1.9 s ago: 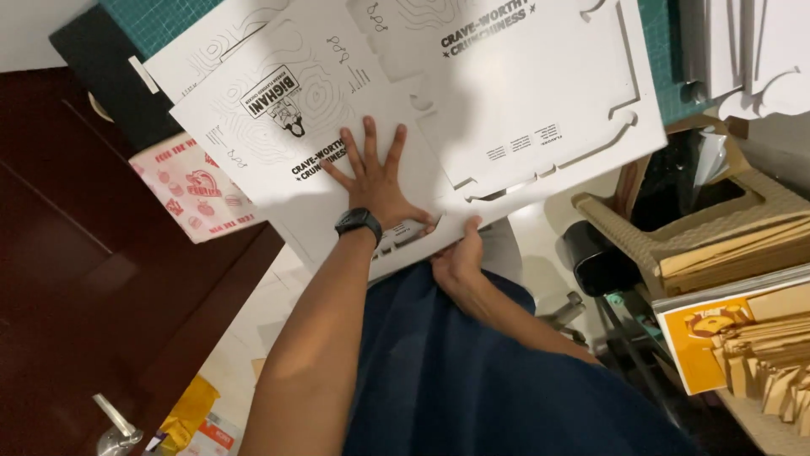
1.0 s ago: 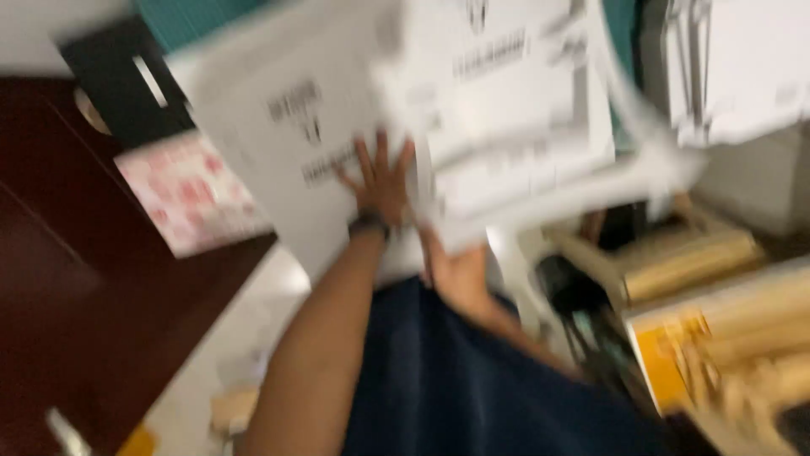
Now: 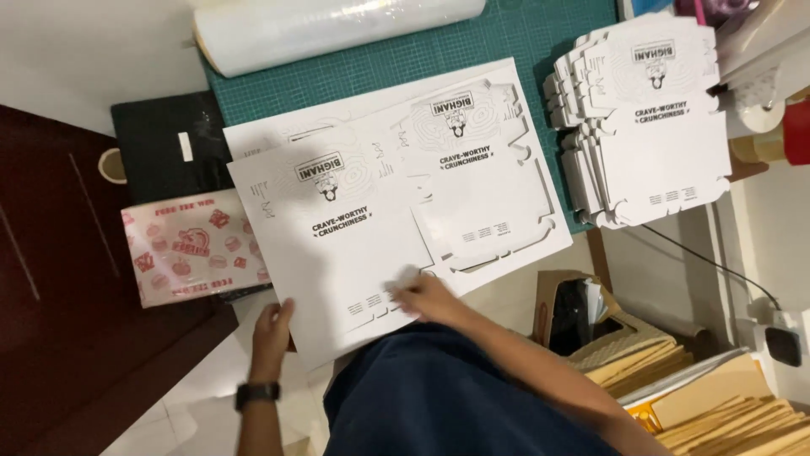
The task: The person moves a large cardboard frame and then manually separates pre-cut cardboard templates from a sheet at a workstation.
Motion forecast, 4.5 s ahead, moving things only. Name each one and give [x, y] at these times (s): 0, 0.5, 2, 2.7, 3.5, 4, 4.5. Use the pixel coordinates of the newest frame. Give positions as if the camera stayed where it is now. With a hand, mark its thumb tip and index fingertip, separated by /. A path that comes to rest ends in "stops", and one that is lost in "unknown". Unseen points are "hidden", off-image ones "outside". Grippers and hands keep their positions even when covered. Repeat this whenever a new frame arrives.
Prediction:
white die-cut cardboard sheet frame: [405, 205] [401, 207] [384, 198] [408, 192] [413, 184] [419, 183] [409, 196]
left hand: [286, 302]/[288, 307] [313, 299]/[305, 313] [321, 339]/[311, 352] [342, 188]/[318, 176] [364, 129]/[294, 143] [359, 133]/[284, 155] [341, 155]/[286, 160]
right hand: [388, 292]/[397, 308] [306, 319]/[326, 316] [335, 311]/[355, 305] [372, 125]/[365, 109] [364, 123]/[365, 116] [369, 128]/[365, 122] [372, 129]/[364, 132]

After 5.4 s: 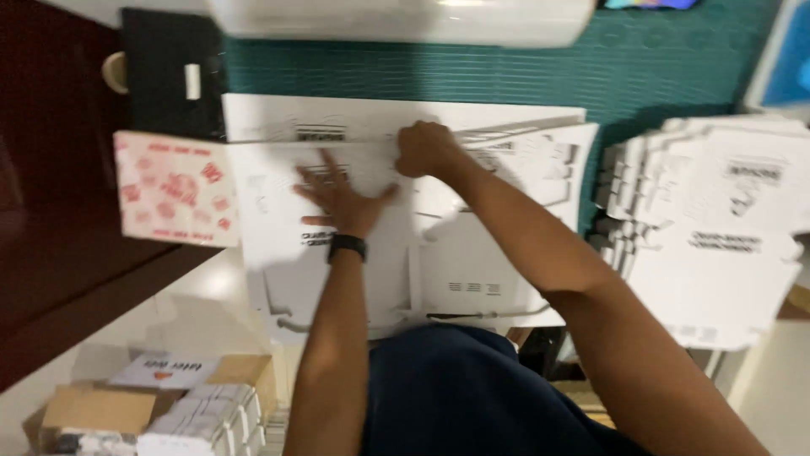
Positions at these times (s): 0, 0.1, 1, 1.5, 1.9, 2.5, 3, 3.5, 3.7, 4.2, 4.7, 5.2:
white die-cut cardboard sheet frame: [411, 231] [412, 233] [403, 230] [399, 225] [392, 226] [402, 230] [397, 225] [395, 222] [400, 224] [402, 240] stops
left hand: [385, 184]/[307, 156] [399, 190]/[320, 155] [392, 192]/[316, 153] [398, 195]/[319, 153] [378, 193]/[312, 154] [382, 193]/[312, 157] [379, 194]/[308, 155] [397, 196]/[320, 155] [392, 201]/[316, 157] [399, 246]/[337, 181] [395, 240]/[337, 181] [395, 240]/[340, 181]
right hand: [397, 165]/[406, 158] [398, 173]/[408, 164] [405, 187]/[409, 174] [402, 195]/[417, 176] [401, 202]/[411, 190] [399, 200]/[413, 192] [404, 200]/[412, 190] [397, 207]/[407, 203] [400, 221]/[412, 201] [408, 234]/[417, 219] [408, 237]/[417, 224] [404, 240]/[415, 232]

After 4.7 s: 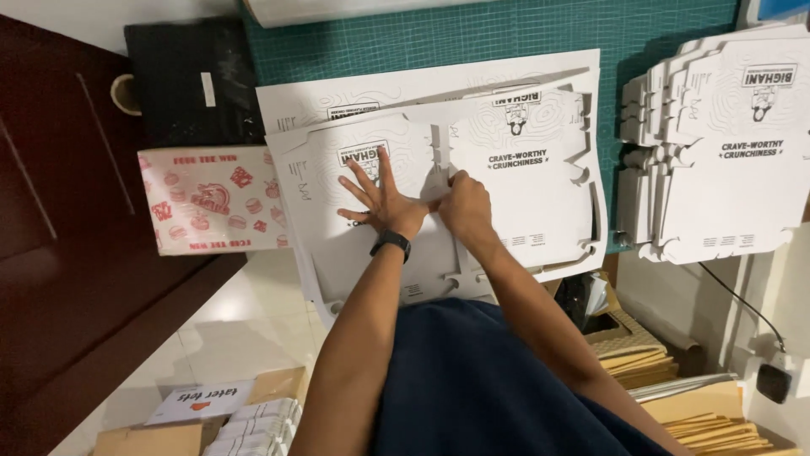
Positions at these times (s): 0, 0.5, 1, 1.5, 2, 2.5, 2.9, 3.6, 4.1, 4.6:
left hand: [440, 199]/[377, 151] [440, 199]/[379, 151] [440, 199]/[379, 149] [425, 210]/[384, 156] [443, 208]/[393, 162] [441, 220]/[393, 163] [437, 223]/[388, 168] [305, 188]/[284, 178] [308, 181]/[301, 175] [302, 175]/[284, 172]
right hand: [449, 198]/[454, 185] [444, 202]/[451, 194] [443, 206]/[457, 206] [464, 186]/[468, 181] [441, 213]/[457, 211] [454, 194]/[444, 211] [462, 204]/[456, 228] [456, 222]/[490, 191] stops

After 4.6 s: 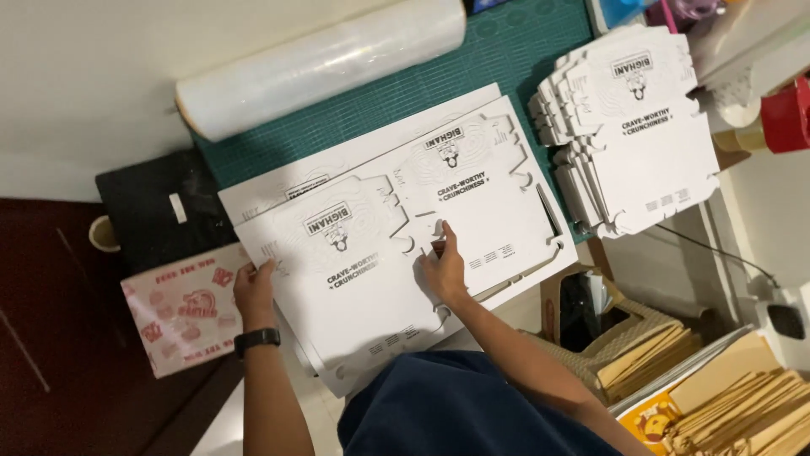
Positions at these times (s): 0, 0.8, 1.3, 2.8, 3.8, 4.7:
left hand: [275, 258]/[260, 261] [270, 242]/[255, 253] [266, 239]/[250, 250] [273, 255]/[267, 250] [271, 253]/[253, 249] [281, 283]/[256, 267]
right hand: [423, 259]/[447, 224] [282, 257]/[299, 273] [264, 246]/[289, 266] [276, 236]/[284, 260] [269, 246]/[287, 258] [292, 257]/[303, 271]

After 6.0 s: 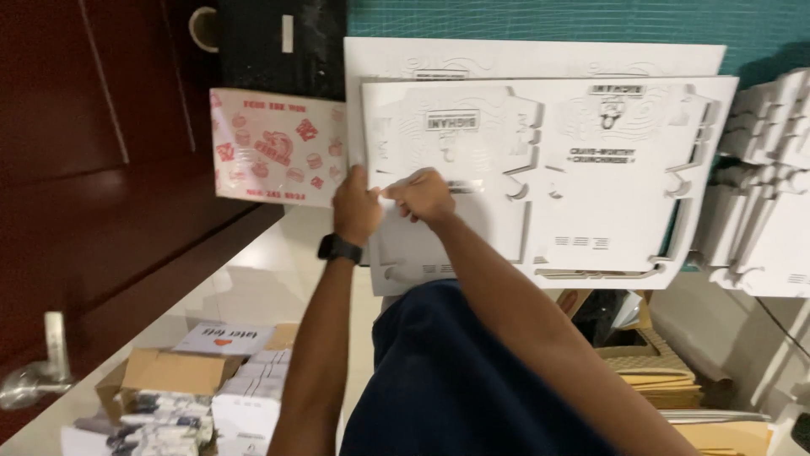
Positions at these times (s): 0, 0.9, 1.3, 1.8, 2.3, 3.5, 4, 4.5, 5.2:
white die-cut cardboard sheet frame: [538, 184] [524, 189] [528, 184] [536, 182] [531, 187] [537, 195] [533, 197] [542, 196] [560, 227]
left hand: [374, 192]/[365, 188] [367, 176]/[356, 188] [370, 178]/[358, 188] [388, 205]/[382, 206] [376, 189]/[361, 200] [384, 225]/[370, 229] [378, 224]/[358, 207] [395, 220]/[399, 183] [416, 274]/[409, 231]
right hand: [385, 196]/[396, 206] [399, 195]/[404, 211] [398, 200]/[397, 213] [402, 214]/[400, 211] [397, 210]/[401, 223] [403, 237]/[412, 243] [406, 240]/[418, 245] [650, 242]/[651, 226] [691, 197]/[696, 181]

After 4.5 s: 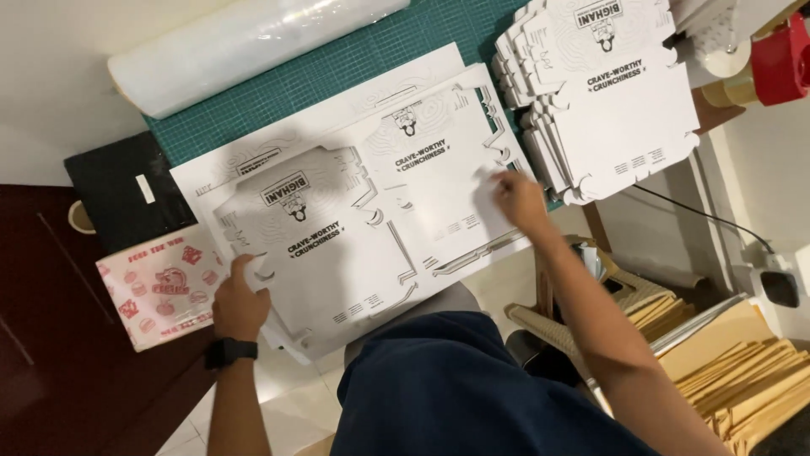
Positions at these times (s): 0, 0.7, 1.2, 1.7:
white die-cut cardboard sheet frame: [382, 209] [396, 226] [404, 228] [413, 226]
left hand: [259, 288]/[250, 257] [278, 324]/[254, 291] [292, 342]/[268, 302] [286, 328]/[260, 284]
right hand: [485, 201]/[479, 189] [501, 152]/[494, 139] [509, 154]/[492, 139] [550, 174]/[529, 147]

